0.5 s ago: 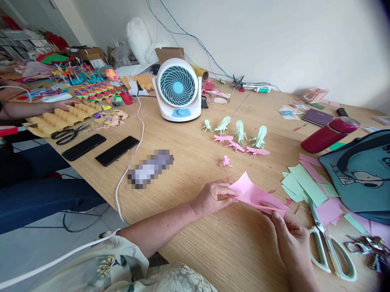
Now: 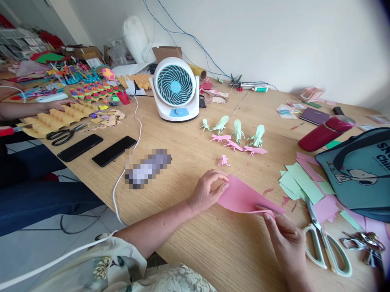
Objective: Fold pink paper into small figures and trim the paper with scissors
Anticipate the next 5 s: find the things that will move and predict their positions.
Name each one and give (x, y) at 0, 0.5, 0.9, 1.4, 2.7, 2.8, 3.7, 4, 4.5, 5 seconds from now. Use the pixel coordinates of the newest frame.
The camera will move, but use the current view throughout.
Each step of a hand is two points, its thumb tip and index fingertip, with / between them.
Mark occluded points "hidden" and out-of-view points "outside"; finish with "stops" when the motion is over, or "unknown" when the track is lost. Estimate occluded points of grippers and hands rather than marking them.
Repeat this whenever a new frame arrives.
pink sheet of paper: (245, 198) (247, 209) (235, 214) (230, 220) (222, 220) (223, 220) (229, 212) (230, 212) (237, 212) (238, 211)
left hand: (229, 184)/(230, 183) (245, 204)/(246, 203) (237, 201)/(237, 203) (236, 205)/(238, 206) (236, 205)/(235, 207) (238, 202)/(234, 208) (233, 201)/(228, 201) (236, 201)/(230, 201) (240, 205)/(234, 204) (241, 205)/(234, 203)
right hand: (261, 216)/(256, 210) (249, 220)/(243, 213) (249, 221)/(244, 215) (247, 228)/(241, 229) (241, 224)/(240, 229) (242, 222)/(242, 230) (253, 213)/(254, 224) (254, 212)/(254, 214) (258, 210)/(252, 208) (260, 209)/(253, 203)

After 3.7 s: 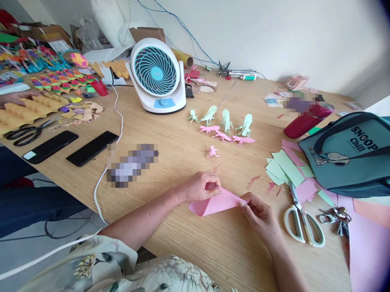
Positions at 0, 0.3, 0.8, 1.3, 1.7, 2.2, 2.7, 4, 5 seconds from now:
pink sheet of paper: (217, 203) (218, 202) (225, 201) (226, 201) (233, 201) (238, 202) (239, 203) (240, 206) (234, 204)
left hand: (221, 191)/(216, 192) (224, 192)/(218, 192) (227, 195)/(222, 194) (228, 195)/(221, 194) (232, 200)/(223, 201) (232, 209)/(226, 210) (233, 212)/(227, 212) (233, 210)/(228, 212) (229, 195)/(224, 199)
right hand: (240, 202)/(241, 211) (241, 200)/(241, 202) (244, 199)/(239, 196) (246, 197)/(241, 192) (249, 198)/(249, 196) (258, 197)/(255, 195) (261, 198)/(257, 197) (261, 198)/(258, 199) (263, 197)/(260, 204)

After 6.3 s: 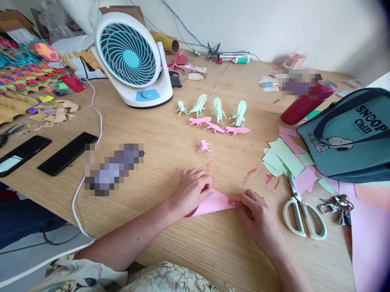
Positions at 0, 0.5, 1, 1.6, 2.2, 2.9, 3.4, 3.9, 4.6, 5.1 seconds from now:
pink sheet of paper: (213, 203) (213, 201) (212, 202) (212, 202) (214, 202) (212, 196) (209, 194) (210, 197) stops
left hand: (213, 191)/(208, 190) (211, 189)/(208, 190) (209, 189)/(207, 188) (209, 190)/(207, 188) (213, 193)/(215, 194) (214, 221)/(215, 200) (213, 223)/(220, 196) (217, 227)/(221, 200) (217, 229)/(220, 200) (215, 231)/(218, 201)
right hand: (238, 204)/(229, 203) (238, 204)/(228, 202) (240, 205)/(225, 200) (240, 206)/(225, 200) (240, 207)/(223, 199) (239, 206)/(223, 199) (239, 207)/(224, 200) (247, 205)/(244, 201) (245, 226)/(233, 205) (245, 231)/(226, 211)

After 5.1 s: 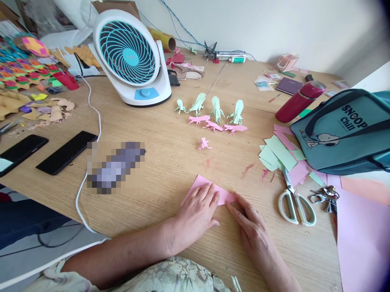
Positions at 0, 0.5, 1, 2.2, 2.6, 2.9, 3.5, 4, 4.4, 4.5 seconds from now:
left hand: (216, 223)/(219, 195) (216, 224)/(219, 194) (210, 199)/(213, 198) (215, 236)/(225, 197) (206, 238)/(220, 200) (204, 244)/(219, 202) (214, 250)/(224, 203) (199, 259)/(210, 209) stops
right hand: (245, 222)/(227, 203) (242, 223)/(226, 201) (237, 223)/(223, 201) (227, 200)/(214, 186) (227, 201)/(215, 185) (227, 201)/(215, 185) (227, 200)/(215, 185) (225, 204)/(213, 188) (197, 243)/(202, 210) (200, 239)/(206, 207)

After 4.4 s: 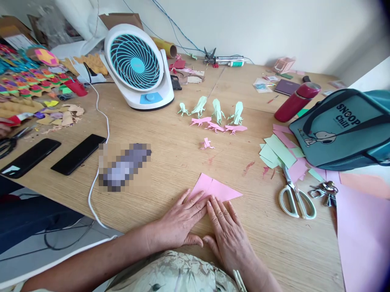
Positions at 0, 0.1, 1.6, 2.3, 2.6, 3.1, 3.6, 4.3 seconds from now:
pink sheet of paper: (213, 190) (212, 190) (212, 190) (216, 195) (218, 198) (221, 203) (226, 202) (230, 165)
left hand: (205, 250)/(213, 204) (205, 251)/(213, 204) (199, 212)/(200, 191) (204, 197)/(202, 182) (209, 201)/(205, 187) (210, 204)/(208, 196) (220, 196)/(220, 176) (223, 168)/(216, 173)
right hand: (202, 237)/(206, 205) (205, 233)/(210, 203) (226, 204)/(229, 191) (228, 208)/(230, 195) (228, 209)/(229, 195) (229, 211)/(230, 196) (229, 204)/(230, 206) (221, 181)/(221, 187)

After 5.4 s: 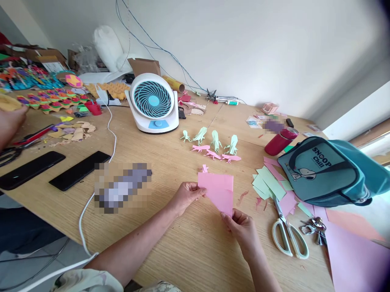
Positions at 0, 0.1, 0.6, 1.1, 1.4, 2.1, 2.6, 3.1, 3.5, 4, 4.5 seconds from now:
pink sheet of paper: (219, 190) (219, 189) (219, 184) (226, 199) (226, 200) (231, 197) (229, 203) (229, 201) (226, 205) (223, 211) (228, 207)
left hand: (211, 190)/(207, 195) (208, 187)/(205, 193) (207, 185)/(205, 191) (213, 198)/(210, 203) (213, 199)/(212, 203) (208, 197)/(212, 198) (216, 204)/(215, 201) (216, 203)/(214, 202) (214, 200)/(214, 201) (217, 208)/(216, 202) (216, 211)/(219, 204)
right hand: (221, 213)/(227, 224) (223, 213)/(228, 224) (235, 209)/(237, 217) (236, 207)/(232, 207) (236, 207)/(232, 209) (239, 207)/(236, 206) (237, 208)/(234, 207) (236, 208)/(233, 208) (234, 210)/(232, 208) (228, 219)/(228, 205) (233, 219)/(234, 201)

